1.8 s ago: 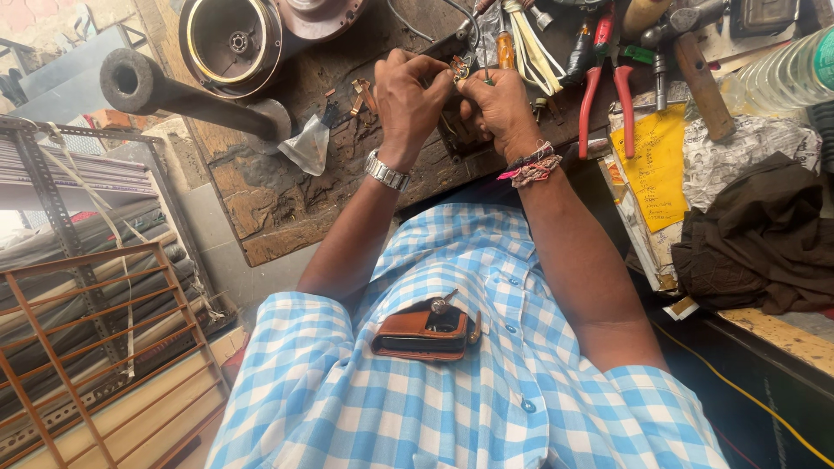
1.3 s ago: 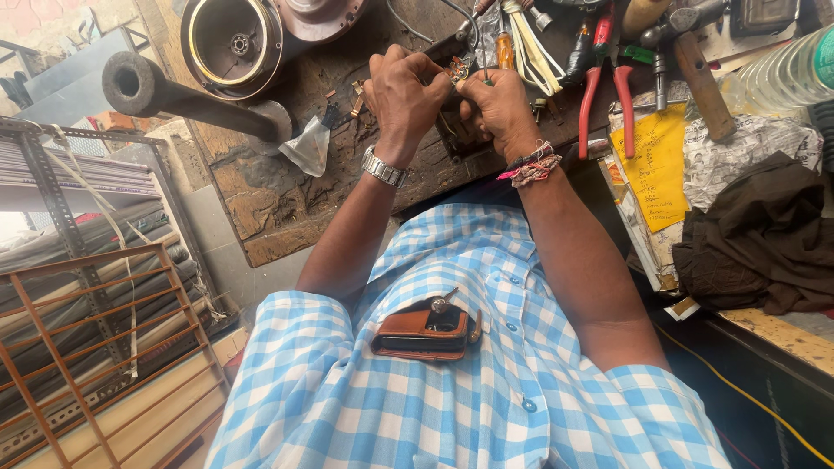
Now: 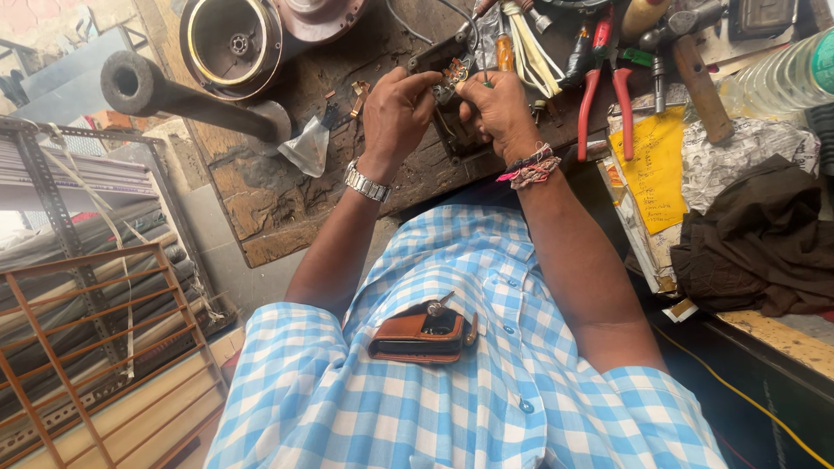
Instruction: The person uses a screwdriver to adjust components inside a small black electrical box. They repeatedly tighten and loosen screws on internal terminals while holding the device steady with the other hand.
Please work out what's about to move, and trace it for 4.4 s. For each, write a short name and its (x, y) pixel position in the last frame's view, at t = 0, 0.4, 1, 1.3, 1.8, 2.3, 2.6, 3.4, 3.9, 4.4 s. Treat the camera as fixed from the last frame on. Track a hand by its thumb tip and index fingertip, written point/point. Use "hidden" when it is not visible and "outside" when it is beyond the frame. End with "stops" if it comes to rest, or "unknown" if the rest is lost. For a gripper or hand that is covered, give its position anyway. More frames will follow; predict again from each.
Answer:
left hand: (430, 87)/(436, 74) (424, 93)/(429, 72) (437, 94)/(442, 74) (440, 80)/(439, 82) (438, 78)/(437, 78) (435, 78)/(437, 84) (439, 79)/(433, 88) (435, 80)/(434, 85) (400, 79)/(402, 79) (399, 120)/(396, 124)

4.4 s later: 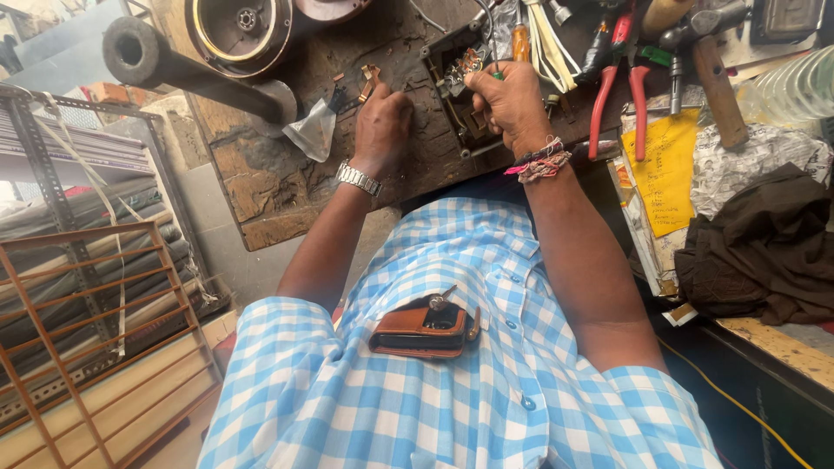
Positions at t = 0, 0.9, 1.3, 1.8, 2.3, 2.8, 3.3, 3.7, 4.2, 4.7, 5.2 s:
small wired switch with metal terminals: (455, 81) (460, 77) (456, 76) (462, 75) (468, 71) stops
left hand: (410, 105)/(406, 109) (451, 68)/(447, 64) (425, 71)/(422, 68) (454, 76)/(450, 72) (461, 74)/(457, 73) (464, 76)/(459, 75) (461, 73)/(456, 75) (464, 74)/(458, 76) (467, 76)/(457, 82) (463, 82)/(459, 85) (465, 80)/(460, 77)

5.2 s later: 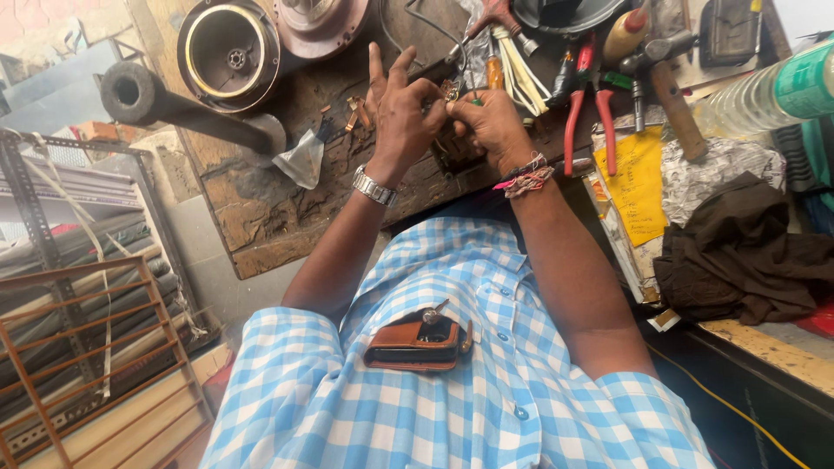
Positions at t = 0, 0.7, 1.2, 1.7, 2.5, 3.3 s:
left hand: (443, 105)/(438, 103) (443, 103)/(429, 92) (445, 103)/(432, 84) (443, 104)/(434, 83) (441, 110)/(434, 84) (441, 111)/(436, 91)

